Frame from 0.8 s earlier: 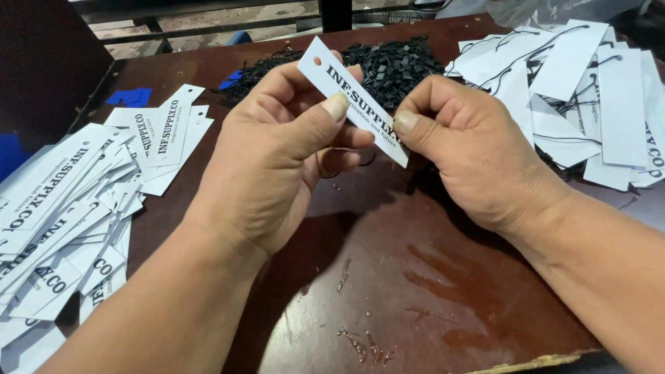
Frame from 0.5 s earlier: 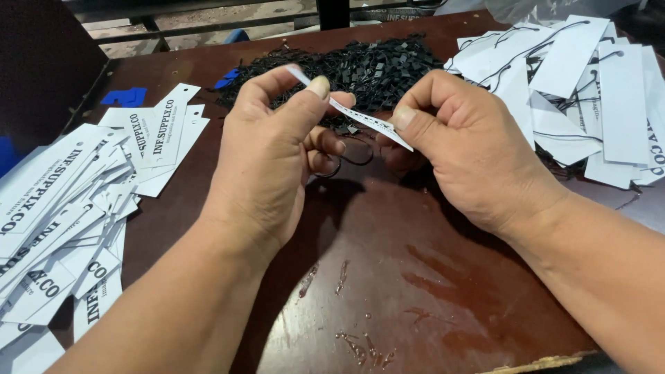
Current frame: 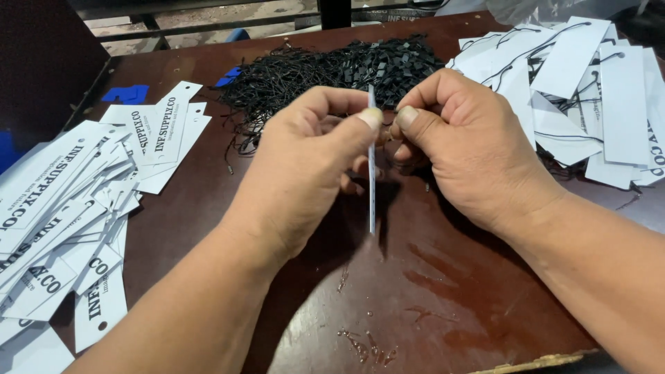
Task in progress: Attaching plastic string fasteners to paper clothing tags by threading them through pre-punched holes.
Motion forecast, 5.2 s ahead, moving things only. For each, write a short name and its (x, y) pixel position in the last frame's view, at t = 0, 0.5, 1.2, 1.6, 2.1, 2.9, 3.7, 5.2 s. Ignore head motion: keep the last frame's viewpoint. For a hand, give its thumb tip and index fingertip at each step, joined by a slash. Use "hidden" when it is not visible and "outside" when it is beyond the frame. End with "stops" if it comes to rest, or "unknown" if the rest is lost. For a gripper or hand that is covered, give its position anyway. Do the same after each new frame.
white paper clothing tag: (372, 161) (377, 178) (368, 188) (401, 200) (410, 154) (332, 231) (372, 134) (523, 54)
black string fastener: (387, 142) hidden hidden hidden (371, 132) (286, 154) (344, 120) hidden
left hand: (374, 114)/(377, 109) (380, 127)/(393, 125) (372, 124)/(387, 138) (374, 135)/(373, 147) (337, 119)/(340, 131) (235, 92)/(233, 105) (340, 128)/(325, 143) (284, 116)/(296, 113)
right hand: (398, 109)/(402, 121) (391, 123)/(393, 132) (376, 130)/(391, 141) (378, 135)/(379, 146) (408, 117)/(407, 123) (334, 245)/(356, 200) (393, 141)/(407, 148) (548, 45)/(546, 61)

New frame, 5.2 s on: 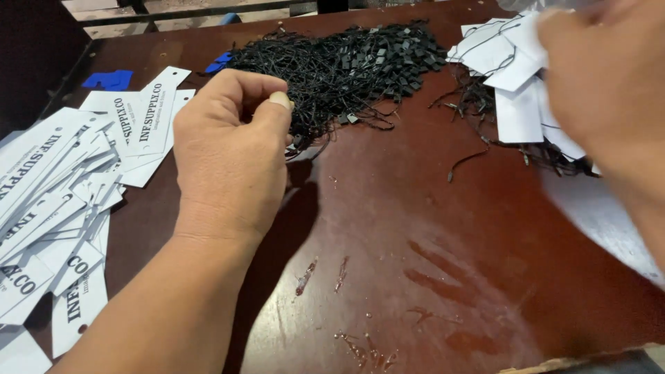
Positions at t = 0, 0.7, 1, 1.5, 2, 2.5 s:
white paper clothing tag: (533, 39) (505, 54) stops
black string fastener: hidden (344, 119) (349, 123) (352, 126) (353, 125) (349, 137)
left hand: (279, 102)/(292, 99) (325, 135)/(335, 135) (324, 136)/(335, 137) (325, 136)/(336, 138) (329, 142)/(340, 143) (333, 141)/(339, 139)
right hand: (561, 31)/(557, 47) (367, 134)/(357, 129) (377, 132)/(367, 133) (369, 140)/(363, 138) (371, 142)/(374, 146) (359, 147)/(375, 148)

